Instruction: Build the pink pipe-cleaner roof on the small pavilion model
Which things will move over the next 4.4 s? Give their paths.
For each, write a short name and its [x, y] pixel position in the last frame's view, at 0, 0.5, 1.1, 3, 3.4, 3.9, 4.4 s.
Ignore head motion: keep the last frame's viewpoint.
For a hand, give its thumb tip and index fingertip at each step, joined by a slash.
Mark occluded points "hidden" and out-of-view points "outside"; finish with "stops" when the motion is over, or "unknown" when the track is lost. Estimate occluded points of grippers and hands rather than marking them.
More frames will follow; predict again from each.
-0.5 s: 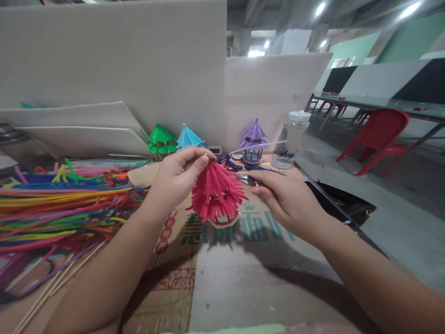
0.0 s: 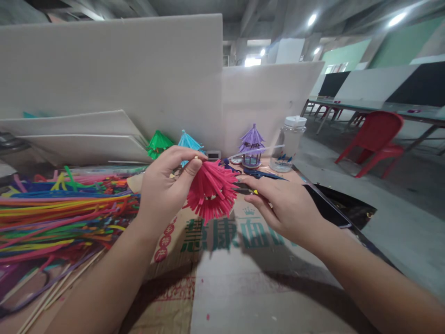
pink pipe-cleaner pavilion model: [212, 188] [212, 189] [216, 175] [218, 195] [218, 197] stops
yellow-handled scissors: [250, 189] [248, 186] [241, 191] hidden [265, 206] stops
left hand: [201, 160]/[207, 161] [199, 159]/[205, 162] [186, 163]/[199, 159] [209, 223]/[206, 214] [209, 223]/[208, 211] [209, 225]/[205, 215] [206, 225]/[203, 220]
right hand: [245, 197]/[239, 183] [249, 192]/[241, 182] [243, 196]/[232, 195] unknown

